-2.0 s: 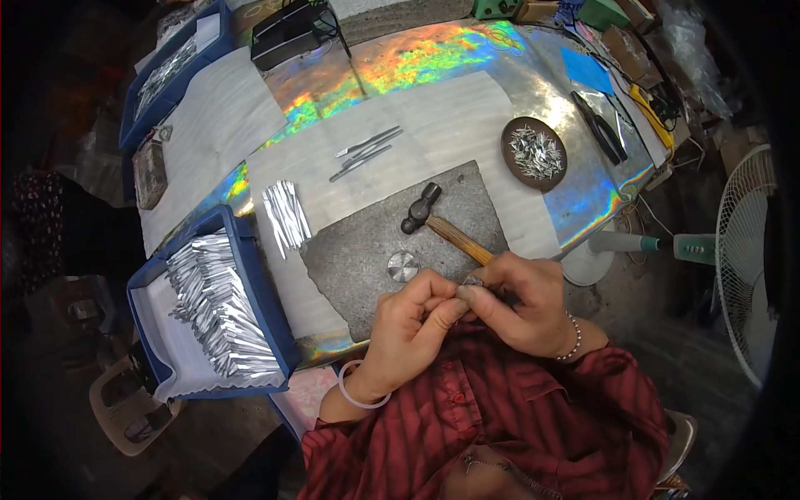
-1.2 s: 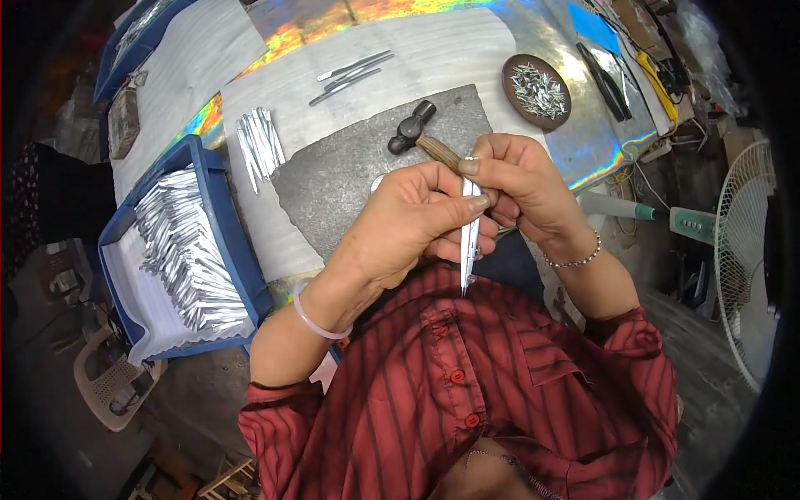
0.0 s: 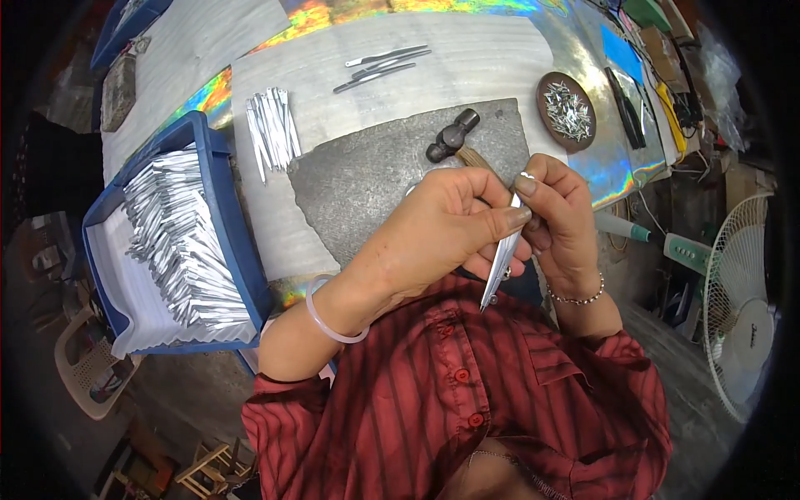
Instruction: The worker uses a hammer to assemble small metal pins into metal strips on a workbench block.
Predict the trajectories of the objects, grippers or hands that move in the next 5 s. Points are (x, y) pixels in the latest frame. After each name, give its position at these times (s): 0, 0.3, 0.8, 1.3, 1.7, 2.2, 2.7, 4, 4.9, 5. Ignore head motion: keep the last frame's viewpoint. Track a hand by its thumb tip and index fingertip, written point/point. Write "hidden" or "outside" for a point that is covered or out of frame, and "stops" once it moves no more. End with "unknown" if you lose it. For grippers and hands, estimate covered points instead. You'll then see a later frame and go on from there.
pointed metal strip with a pin: (502, 250) (502, 242) (512, 250) (526, 239) (534, 245) (532, 250) (601, 187) (543, 162) stops
shiny tapered metal strip: (506, 251) (505, 244) (514, 253) (527, 240) (534, 246) (533, 251) (515, 190) (451, 290) (464, 277) (463, 275)
left hand: (527, 213)/(517, 217) (522, 206)/(512, 207) (542, 231)/(527, 225) (559, 216)/(541, 214) (568, 228)/(552, 224) (565, 234)/(551, 231) (531, 169)/(523, 163) (442, 297)/(436, 286) (459, 282)/(465, 276) (459, 280)/(466, 275)
right hand: (524, 179)/(532, 195) (520, 168)/(528, 186) (550, 182)/(558, 198) (561, 177)/(567, 197) (571, 188)/(574, 209) (572, 198)/(572, 213) (619, 131)/(611, 145) (467, 284)/(454, 266) (457, 232)/(464, 239) (455, 233)/(463, 239)

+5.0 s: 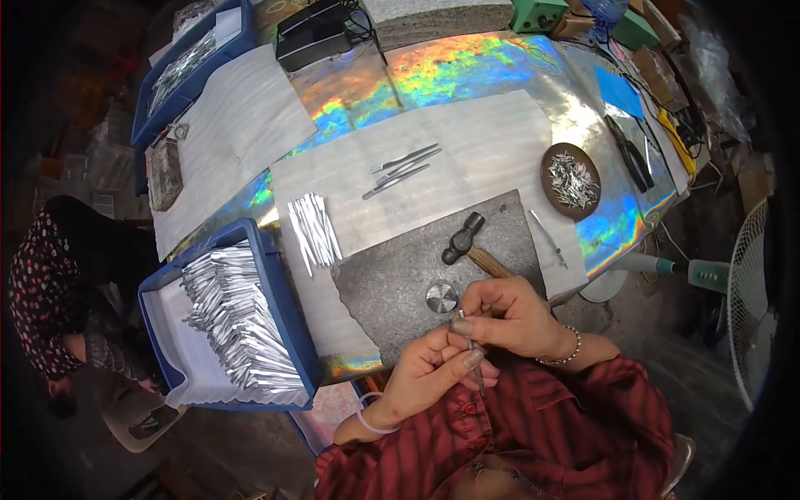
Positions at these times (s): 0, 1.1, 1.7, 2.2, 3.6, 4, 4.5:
shiny tapered metal strip: (472, 354) (489, 350) (518, 315) (515, 313) (487, 329) (486, 342) (485, 339)
left hand: (471, 356)/(477, 351) (488, 357)/(495, 347) (517, 327)/(518, 323) (514, 323)/(511, 317) (490, 333)/(490, 330) (483, 343)/(491, 341) (484, 339)/(493, 335)
right hand: (463, 324)/(471, 326) (483, 324)/(484, 323) (515, 291)/(513, 293) (512, 285)/(506, 285) (480, 305)/(488, 303) (476, 327)/(486, 317) (475, 322)/(482, 313)

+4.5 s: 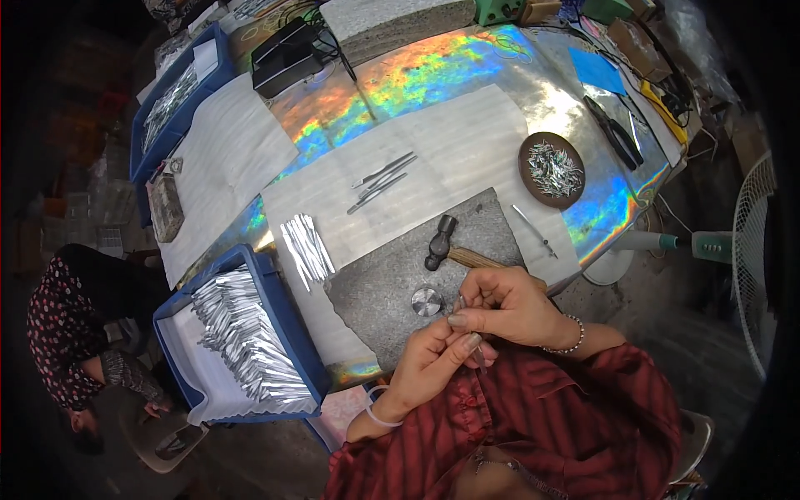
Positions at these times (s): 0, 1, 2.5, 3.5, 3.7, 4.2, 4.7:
left hand: (471, 339)/(482, 334) (475, 342)/(460, 346) (455, 331)/(468, 332) (459, 335)/(469, 331) (459, 333)/(470, 329) (465, 338)/(474, 334) (460, 343)/(469, 337)
right hand: (460, 324)/(467, 314) (456, 312)/(453, 313) (440, 310)/(452, 307) (443, 313)/(452, 312) (445, 311)/(453, 311) (451, 316)/(458, 313) (448, 323)/(453, 317)

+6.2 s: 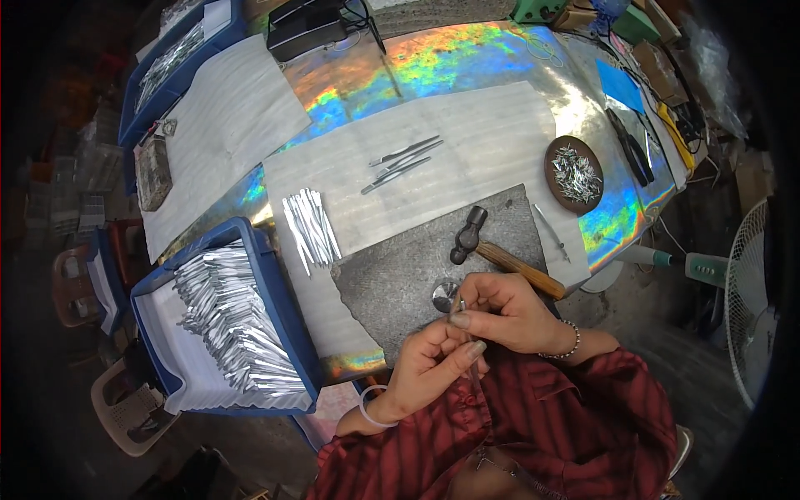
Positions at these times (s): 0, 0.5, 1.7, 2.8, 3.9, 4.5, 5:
shiny tapered metal strip: (470, 344) (468, 348) (454, 318) (367, 295) hidden hidden hidden
left hand: (473, 348)/(472, 345) (477, 350)/(475, 346) (435, 341)/(434, 317) (369, 295)/(377, 270) (300, 219)/(291, 215) (295, 222)/(288, 214) (302, 263)/(290, 244)
right hand: (459, 321)/(467, 320) (462, 319)/(471, 322) (467, 300)/(467, 297) (479, 310)/(476, 303) (465, 334)/(465, 324) stops

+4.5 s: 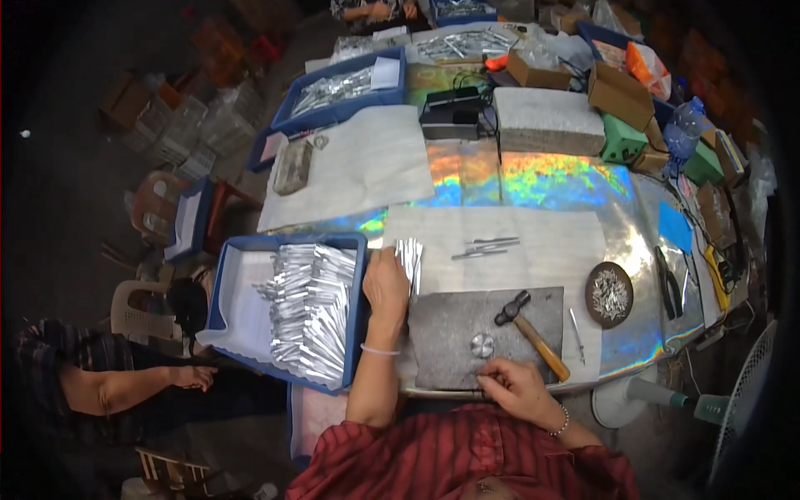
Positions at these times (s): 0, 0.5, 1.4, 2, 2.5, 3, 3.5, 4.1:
ball-peen hammer with wooden handle: (531, 334) (531, 334) (531, 334) (531, 334) (529, 331) (523, 332) (532, 350) (518, 357)
left hand: (397, 259)/(394, 252) (389, 288)/(387, 271) (393, 307)/(389, 289) (392, 307)/(389, 293) (401, 280)/(389, 259) (400, 270)/(391, 252) stops
right hand: (484, 379)/(486, 374) (483, 381)/(486, 376) (485, 381)/(487, 374) (487, 382)/(489, 375) (526, 355)/(531, 329) (529, 348)/(531, 324) (525, 362)/(532, 342) (516, 366)/(521, 344)

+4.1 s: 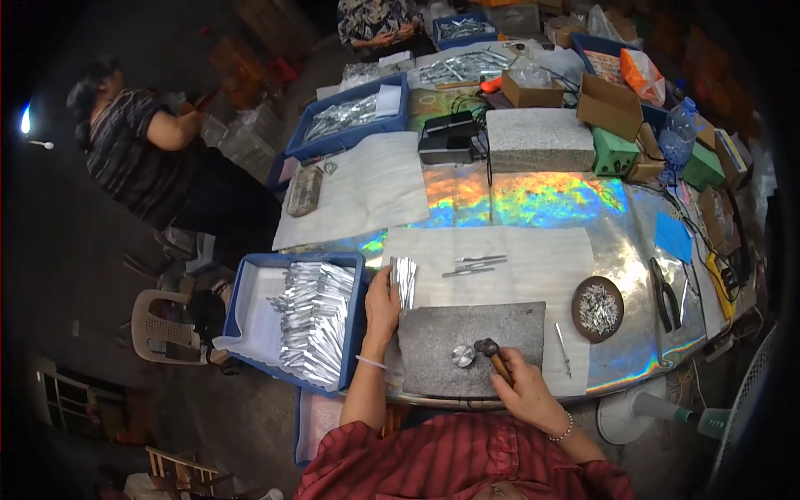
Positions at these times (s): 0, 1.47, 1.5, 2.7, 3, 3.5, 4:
left hand: (395, 286)/(389, 269) (408, 358)/(412, 341) (403, 355)/(407, 338) (469, 261)/(466, 258) (469, 258)/(465, 253) (470, 254)/(466, 251) (472, 249)/(469, 246)

